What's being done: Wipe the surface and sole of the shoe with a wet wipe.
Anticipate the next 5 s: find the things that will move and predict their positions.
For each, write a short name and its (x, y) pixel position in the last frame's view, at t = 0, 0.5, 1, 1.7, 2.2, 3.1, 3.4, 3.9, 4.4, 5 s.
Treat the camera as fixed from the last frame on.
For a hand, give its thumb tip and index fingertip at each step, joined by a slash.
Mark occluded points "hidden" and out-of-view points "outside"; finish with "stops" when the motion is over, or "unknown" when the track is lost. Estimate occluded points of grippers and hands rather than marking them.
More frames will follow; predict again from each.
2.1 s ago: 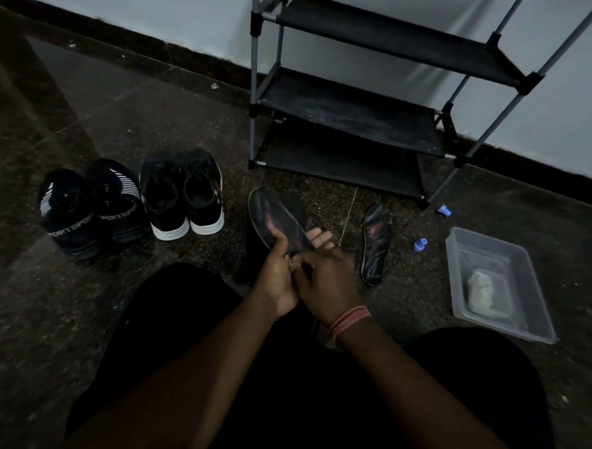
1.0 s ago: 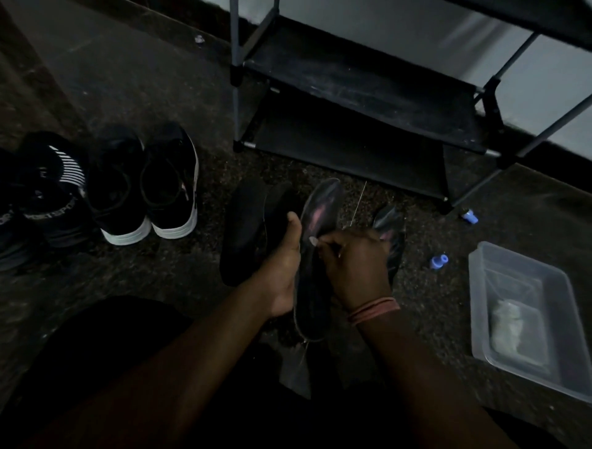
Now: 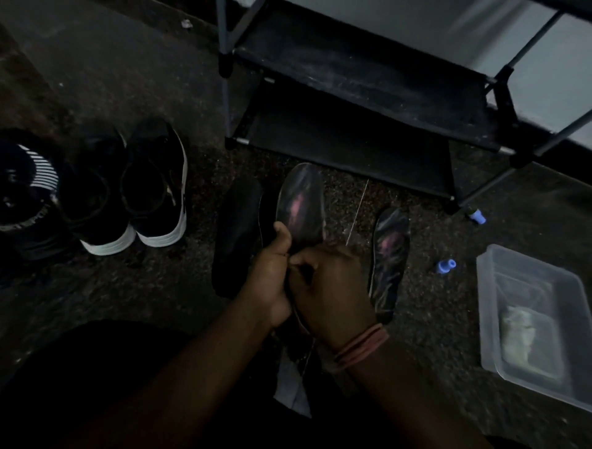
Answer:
black insole with faint pink mark: (302, 241) (307, 242) (308, 242) (316, 233) (328, 260) (312, 229) (316, 234) (320, 232) (333, 241) (311, 249)
crumpled wet wipe: (331, 232) (346, 215) (316, 243) (311, 249) (331, 239) (300, 251) (307, 247) (317, 240) stops
left hand: (283, 222)/(320, 234) (286, 215)/(317, 224) (291, 219)/(324, 227) (299, 229)/(332, 235) (307, 236)/(341, 242) (283, 220)/(329, 233) (292, 225)/(331, 237) (295, 227)/(333, 236) (297, 222)/(334, 228) (296, 219)/(322, 214)
right hand: (292, 268)/(289, 274) (357, 221)/(352, 222) (330, 248)/(326, 224) (317, 256)/(307, 253) (341, 245)/(331, 239) (313, 259)/(299, 257) (318, 257)/(308, 254) (329, 247)/(320, 242) (368, 238)/(360, 240) (332, 241)/(317, 220)

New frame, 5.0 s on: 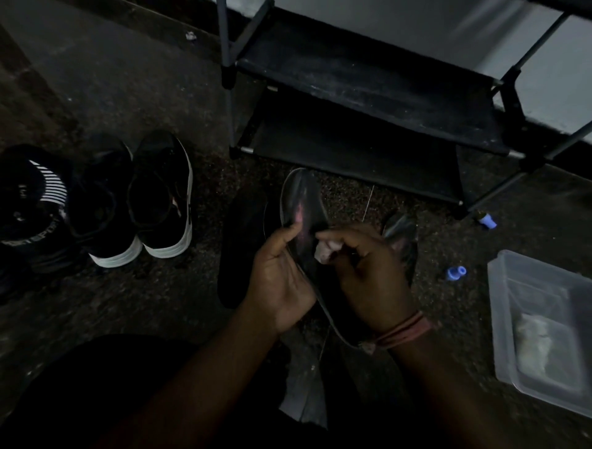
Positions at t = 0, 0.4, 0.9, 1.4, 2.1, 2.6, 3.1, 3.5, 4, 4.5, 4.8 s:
black insole with faint pink mark: (317, 259) (306, 257) (318, 274) (315, 272) (308, 274) (329, 285) (318, 281) (315, 283) (320, 285) (326, 291) (329, 294)
crumpled wet wipe: (327, 250) (300, 267) (320, 248) (312, 253) (300, 259) (336, 244) (323, 249) (311, 254) (315, 250) (334, 244) (340, 245)
left hand: (301, 230)/(327, 224) (268, 218)/(329, 236) (279, 225)/(336, 239) (283, 226)/(338, 238) (282, 227)/(333, 241) (297, 231)/(342, 243) (293, 232)/(335, 242) (293, 233)/(333, 244) (297, 234)/(335, 246) (306, 236)/(345, 250) (304, 238)/(343, 252)
right hand: (338, 251)/(323, 231) (303, 268)/(296, 259) (323, 250)/(319, 249) (327, 261)/(317, 261) (312, 263)/(304, 261) (350, 246)/(341, 247) (330, 258)/(322, 260) (319, 253)/(320, 260) (324, 249)/(326, 255) (340, 248)/(339, 252) (345, 244)/(345, 250)

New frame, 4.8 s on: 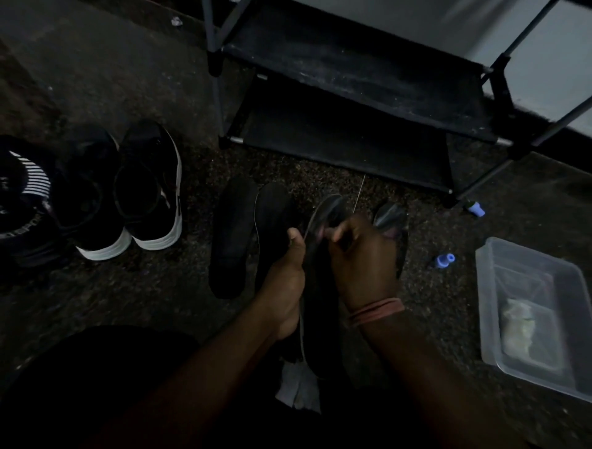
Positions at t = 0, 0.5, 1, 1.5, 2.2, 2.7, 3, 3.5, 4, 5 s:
black insole with faint pink mark: (319, 282) (318, 271) (298, 268) (303, 279) (306, 282) (319, 286) (315, 287) (315, 290) (311, 282) (322, 287)
crumpled wet wipe: (329, 233) (330, 224) (284, 259) (292, 251) (300, 240) (330, 232) (318, 237) (319, 237) (306, 241) (332, 230)
left hand: (294, 227)/(333, 240) (296, 227)/(325, 227) (275, 209)/(317, 227) (284, 221)/(323, 232) (285, 222)/(323, 233) (293, 224)/(332, 232) (293, 223)/(334, 236) (292, 226)/(334, 238) (285, 222)/(333, 232) (290, 226)/(333, 235)
right hand: (335, 233)/(335, 238) (326, 219)/(337, 216) (286, 267)/(277, 262) (303, 253)/(290, 252) (303, 244)/(296, 249) (336, 223)/(340, 216) (326, 230)/(320, 229) (327, 238)/(318, 237) (318, 236)/(308, 235) (340, 223)/(333, 224)

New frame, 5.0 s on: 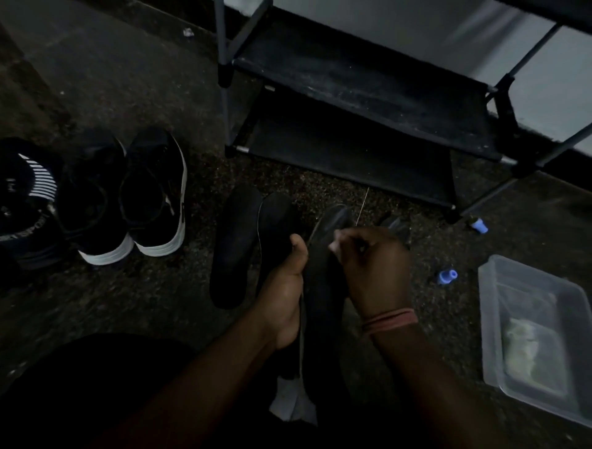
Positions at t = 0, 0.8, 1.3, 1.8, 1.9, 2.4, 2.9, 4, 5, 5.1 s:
black insole with faint pink mark: (324, 301) (313, 277) (315, 285) (323, 301) (332, 308) (327, 315) (331, 336) (312, 340) (319, 332) (327, 336)
crumpled wet wipe: (336, 243) (346, 230) (312, 248) (329, 248) (328, 248) (316, 246) (330, 247) (302, 276) (313, 275) (328, 249)
left hand: (294, 238)/(336, 248) (288, 219)/(324, 229) (285, 223)/(327, 234) (308, 242)/(335, 244) (307, 250)/(336, 245) (300, 238)/(334, 243) (312, 252)/(346, 260) (290, 235)/(331, 259) (294, 232)/(325, 254) (304, 239)/(337, 259)
right hand: (344, 237)/(337, 238) (358, 229)/(356, 220) (315, 258)/(304, 250) (331, 249)/(328, 235) (328, 251)/(328, 230) (322, 248)/(316, 245) (340, 250)/(330, 251) (307, 275)/(298, 276) (318, 269)/(311, 271) (333, 251)/(325, 252)

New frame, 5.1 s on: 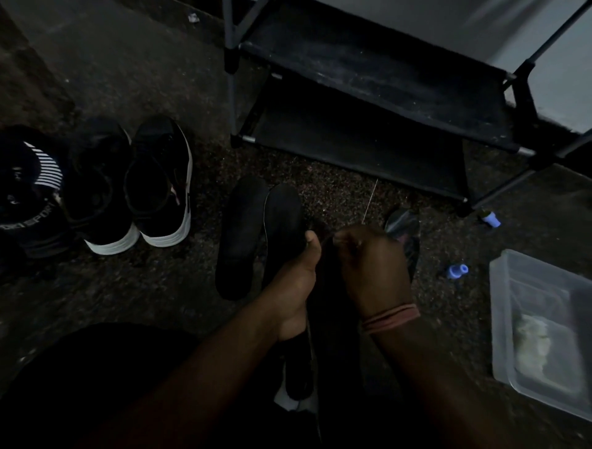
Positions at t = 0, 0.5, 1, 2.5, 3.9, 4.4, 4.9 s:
black insole with faint pink mark: (334, 329) (333, 309) (312, 291) (307, 283) (318, 256) stops
crumpled wet wipe: (337, 241) (325, 255) (339, 232) (325, 248) (348, 239) (345, 236) (338, 235)
left hand: (312, 231)/(345, 251) (292, 224)/(321, 233) (299, 226)/(333, 233) (305, 231)/(343, 232) (314, 228)/(344, 231) (310, 240)/(342, 234) (311, 241)/(336, 235)
right hand: (342, 243)/(333, 244) (325, 248)/(326, 250) (343, 228)/(343, 225) (321, 244)/(320, 240) (351, 228)/(352, 226) (349, 236)/(342, 231) (344, 244)/(335, 238)

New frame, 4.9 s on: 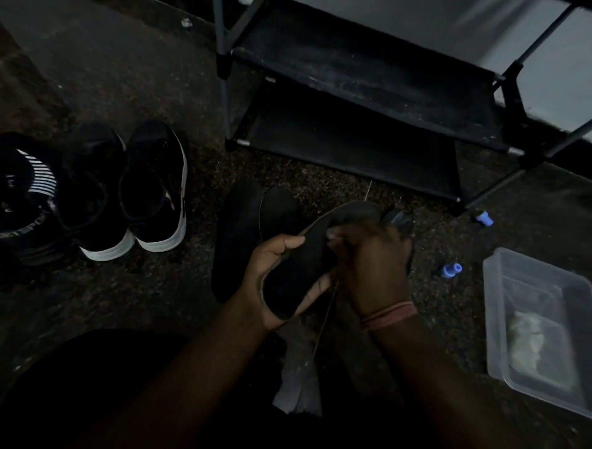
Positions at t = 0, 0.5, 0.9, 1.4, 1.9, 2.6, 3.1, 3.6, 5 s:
black insole with faint pink mark: (313, 257) (302, 243) (333, 269) (351, 259) (348, 264) (351, 306) (356, 371) stops
black insole with pink and grey pattern: (399, 227) (399, 227) (399, 227) (399, 227) (406, 263) outside outside outside outside
crumpled wet wipe: (332, 237) (277, 277) (400, 227) (396, 242) (384, 276) (358, 354) (304, 394) (298, 377) (261, 401)
left hand: (306, 244)/(330, 238) (279, 231)/(317, 235) (333, 263)/(349, 254) (339, 254)/(344, 241) (339, 254)/(327, 229) (304, 312)/(361, 328) (279, 337)/(331, 340) (270, 328)/(323, 338) (237, 308)/(299, 321)
right hand: (338, 246)/(329, 240) (284, 278)/(275, 272) (400, 224)/(395, 228) (389, 236)/(387, 241) (389, 268)/(392, 278) (358, 341)/(349, 338) (304, 397)/(298, 396) (302, 387)/(292, 385) (268, 420)/(256, 419)

